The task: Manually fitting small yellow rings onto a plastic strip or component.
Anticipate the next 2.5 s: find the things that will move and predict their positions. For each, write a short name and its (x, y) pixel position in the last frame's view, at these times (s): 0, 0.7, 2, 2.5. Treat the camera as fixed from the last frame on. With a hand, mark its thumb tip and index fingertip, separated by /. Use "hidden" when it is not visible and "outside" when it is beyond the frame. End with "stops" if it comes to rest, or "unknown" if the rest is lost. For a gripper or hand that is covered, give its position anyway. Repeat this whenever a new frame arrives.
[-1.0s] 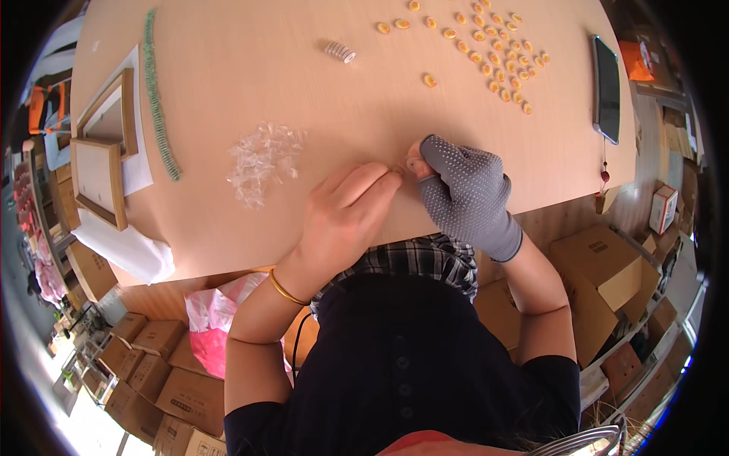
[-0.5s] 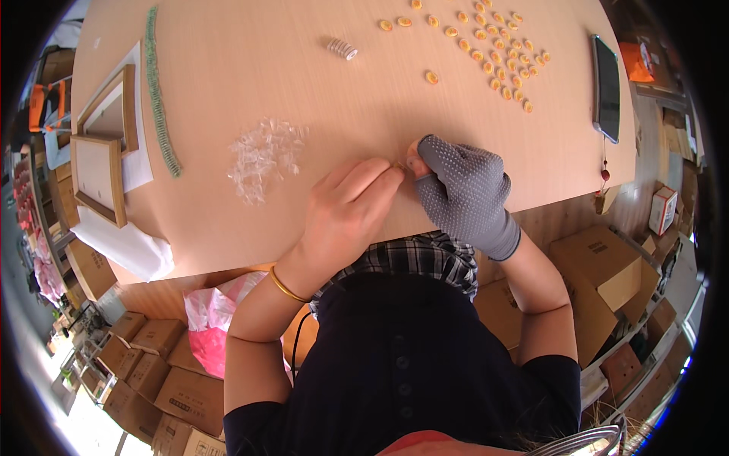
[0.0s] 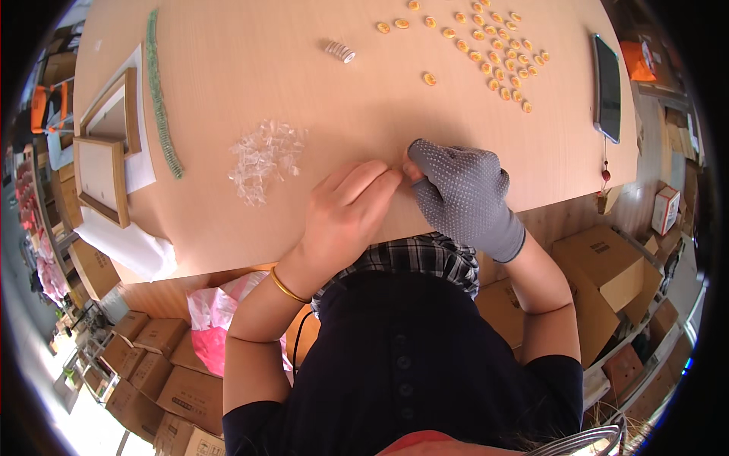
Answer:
small yellow ring: (398, 168) (396, 167) (448, 112) (448, 112)
clear plastic piece with white ring: hidden (427, 144) (483, 136) (404, 159)
left hand: (383, 191)/(392, 177) (391, 179)/(397, 176) (351, 122)/(351, 118) (378, 168)/(379, 163)
right hand: (419, 171)/(417, 169) (431, 145)/(432, 143) (484, 137)/(478, 133) (408, 155)/(416, 156)

